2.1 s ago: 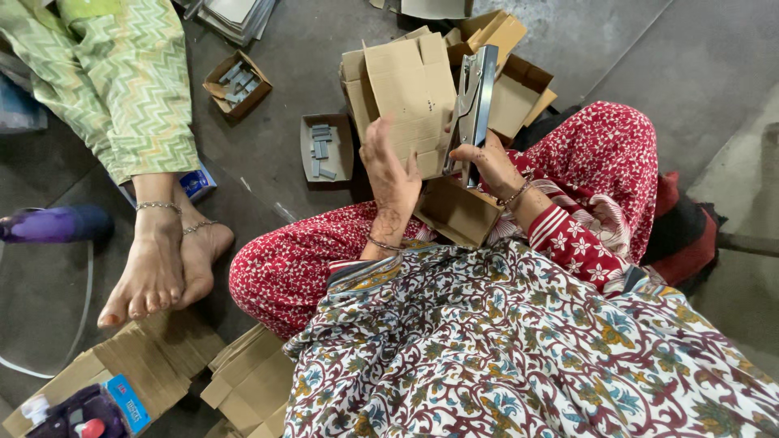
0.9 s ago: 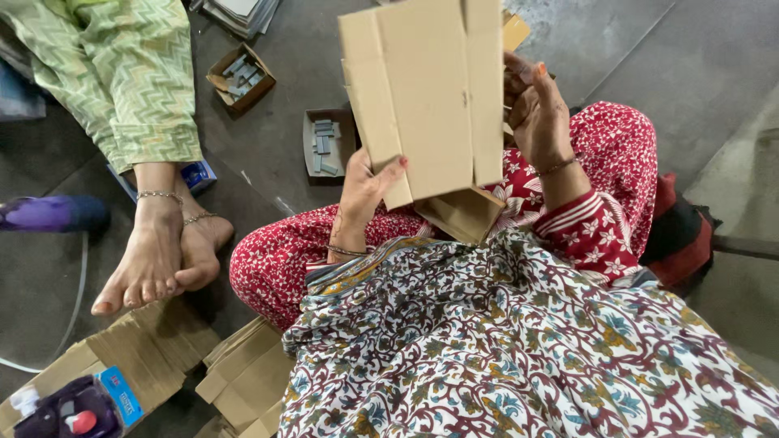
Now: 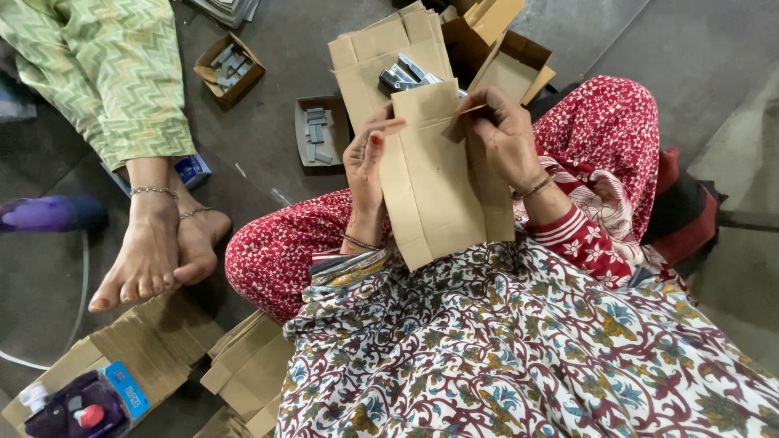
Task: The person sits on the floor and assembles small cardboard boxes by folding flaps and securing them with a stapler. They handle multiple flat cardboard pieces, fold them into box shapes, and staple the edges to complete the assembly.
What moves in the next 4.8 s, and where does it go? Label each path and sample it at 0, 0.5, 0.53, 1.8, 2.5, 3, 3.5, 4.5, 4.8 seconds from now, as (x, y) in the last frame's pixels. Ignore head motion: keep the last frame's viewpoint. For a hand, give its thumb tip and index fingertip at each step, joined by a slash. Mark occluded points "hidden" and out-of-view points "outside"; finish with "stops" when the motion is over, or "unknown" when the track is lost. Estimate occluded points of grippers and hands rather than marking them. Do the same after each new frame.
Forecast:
metal plier stapler: (414, 79) (414, 79) (414, 79) (451, 108) (485, 191) (472, 196) (468, 228) (424, 124) (411, 95)
brown cardboard box blank: (444, 176) (437, 198) (437, 197) (386, 166) (407, 176) (416, 179) (414, 186) (386, 109) (423, 125)
left hand: (375, 136)/(395, 125) (408, 147)/(407, 134) (406, 149)/(406, 134) (357, 184)/(377, 123) (423, 217)/(417, 151) (433, 223)/(427, 158) (428, 223)/(430, 161) (346, 181)/(279, 95) (376, 201)/(330, 97)
right hand: (475, 122)/(465, 112) (417, 161)/(436, 132) (420, 159)/(437, 133) (466, 142)/(457, 122) (506, 247)/(475, 214) (486, 250)/(473, 242) (489, 287)/(464, 259) (442, 114)/(438, 85) (482, 107)/(473, 88)

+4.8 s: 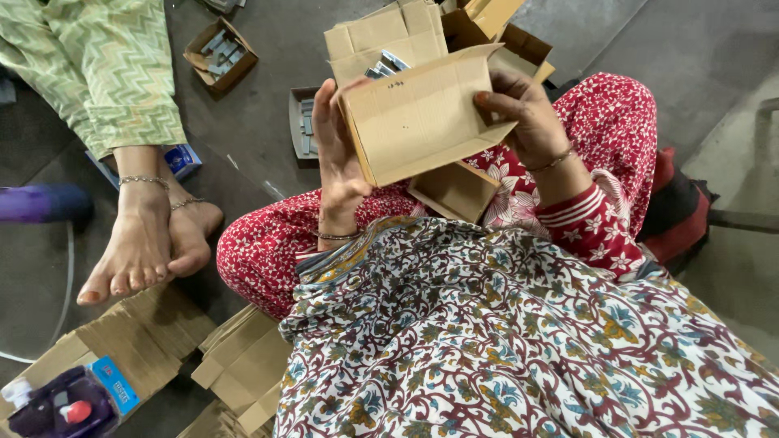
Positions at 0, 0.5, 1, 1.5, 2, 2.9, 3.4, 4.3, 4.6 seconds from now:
metal plier stapler: (389, 67) (389, 67) (389, 67) (389, 67) (389, 67) (413, 86) (494, 202) (482, 206) (472, 234)
brown cardboard box blank: (424, 116) (451, 171) (437, 153) (424, 173) (431, 183) (380, 165) (389, 171) (408, 189) (411, 190)
left hand: (376, 193)/(328, 84) (435, 162)/(420, 105) (405, 148)/(420, 117) (402, 156)/(397, 115) (393, 142)/(429, 137) (345, 168)/(375, 109) (368, 206)/(397, 147) (417, 221)/(436, 164) (419, 221)/(438, 168)
right hand: (483, 98)/(473, 78) (476, 150)/(455, 140) (502, 125)/(471, 104) (425, 177)/(440, 154) (446, 126)/(458, 122) (428, 126)/(446, 80) (535, 261)/(470, 227) (494, 256)/(474, 243) (501, 288)/(463, 257)

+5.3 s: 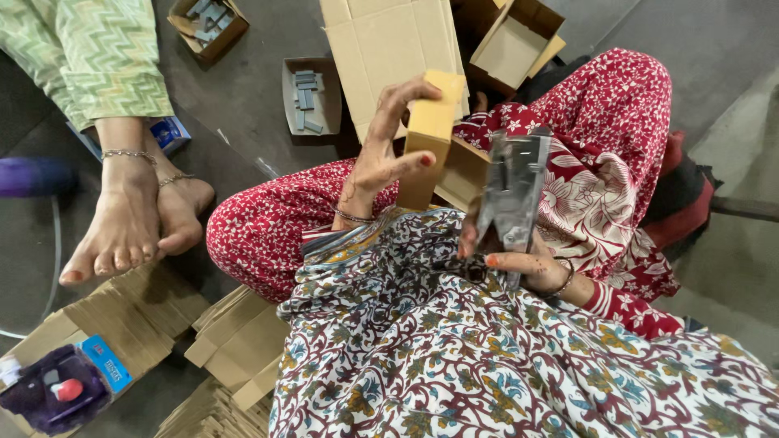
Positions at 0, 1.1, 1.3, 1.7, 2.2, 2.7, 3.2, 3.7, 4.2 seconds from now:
metal plier stapler: (511, 207) (449, 47) (446, 44) (483, 27) (438, 36) (362, 50) stops
brown cardboard box blank: (428, 136) (506, 60) stops
brown cardboard box blank: (392, 58) (389, 47) (391, 43) (409, 29) (368, 1) (432, 113) (424, 145) (424, 149) (409, 163)
left hand: (436, 161)/(433, 94) (414, 103)/(392, 62) (401, 86)/(372, 42) (381, 66)/(382, 48) (342, 69)/(342, 59) (369, 102)/(352, 61) (365, 96)/(399, 91) (384, 89)/(390, 68) (381, 128)/(411, 88)
right hand: (491, 260)/(471, 215) (439, 87)/(438, 80) (435, 82)/(435, 78) (466, 68)/(452, 59) (416, 59)/(425, 32) (482, 52)/outside (443, 101)/(441, 70) (410, 103)/(418, 79) (410, 112)/(415, 94)

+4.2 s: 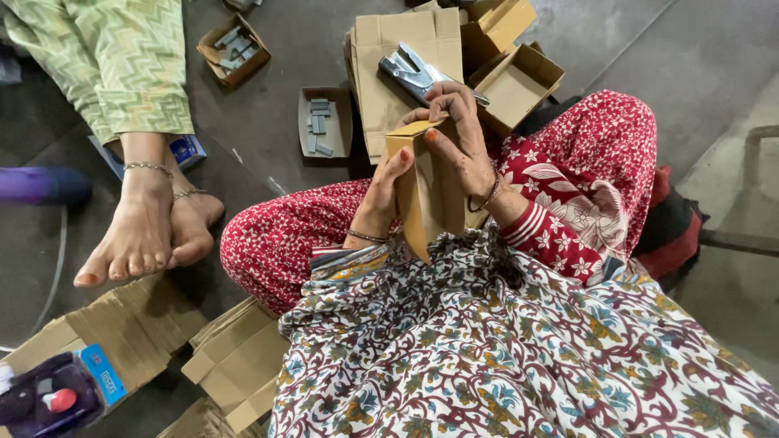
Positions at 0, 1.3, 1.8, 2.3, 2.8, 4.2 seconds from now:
metal plier stapler: (420, 75) (502, 187) (482, 185) (473, 226) (466, 221) (433, 86)
brown cardboard box blank: (426, 183) (418, 163) (423, 172) (422, 175) (423, 172) (451, 183)
left hand: (401, 147)/(429, 114) (425, 208)/(426, 152) (437, 215)/(436, 160) (434, 213)/(436, 161) (433, 211)/(435, 161) (435, 166)/(438, 120)
right hand: (428, 134)/(433, 119) (514, 246)/(474, 232) (491, 246)/(472, 234) (495, 286)/(455, 251) (464, 276)/(461, 269) (485, 157)/(473, 147)

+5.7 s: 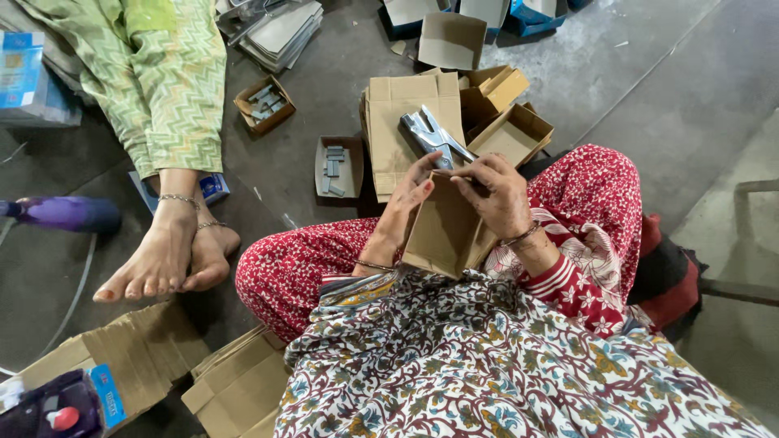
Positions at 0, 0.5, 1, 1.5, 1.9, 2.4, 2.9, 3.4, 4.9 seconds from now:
metal plier stapler: (435, 137) (435, 137) (434, 144) (500, 196) (488, 245) (485, 237) (477, 245) (467, 269) (465, 153)
brown cardboard box blank: (448, 223) (435, 222) (402, 194) (411, 190) (432, 199) (433, 200) (434, 208) (431, 208) (510, 118)
left hand: (433, 186)/(445, 160) (397, 188)/(436, 179) (349, 179)/(392, 152) (392, 225)/(415, 182) (407, 241)/(423, 199) (432, 254)/(435, 204) (439, 258)/(442, 206) (435, 257)/(440, 208) (411, 179)/(390, 147)
right hand: (455, 182)/(457, 171) (440, 177)/(438, 168) (432, 184)/(455, 137) (530, 240)/(479, 230) (505, 290)/(469, 276) (497, 285)/(467, 270) (481, 296)/(470, 283) (488, 330)/(453, 293) (446, 192)/(452, 163)

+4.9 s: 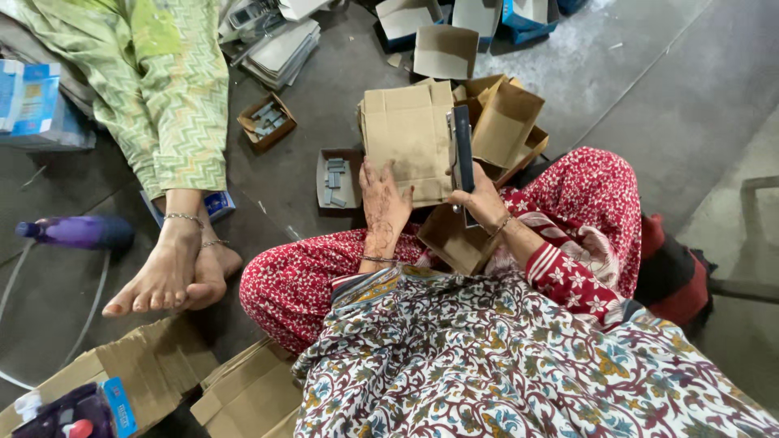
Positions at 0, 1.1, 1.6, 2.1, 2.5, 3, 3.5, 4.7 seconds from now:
metal plier stapler: (463, 158) (439, 142) (427, 141) (409, 140) (409, 140) (409, 140) (409, 140) (486, 233)
stained brown cardboard box blank: (408, 142) (333, 99) (443, 149) (441, 208) (435, 215) (440, 227) (427, 227) (423, 213)
left hand: (413, 186)/(391, 156) (342, 167)/(333, 149) (410, 185)/(410, 165) (395, 194)/(395, 168) (404, 182)/(420, 180) (409, 193)/(419, 178) (392, 193)/(428, 173) (424, 251)/(430, 206)
right hand: (449, 198)/(453, 169) (442, 178)/(458, 135) (495, 116)/(490, 96) (472, 173)/(465, 154) (447, 203)/(449, 162) (444, 194)/(453, 178) (454, 161)/(449, 157) (512, 288)/(472, 279)

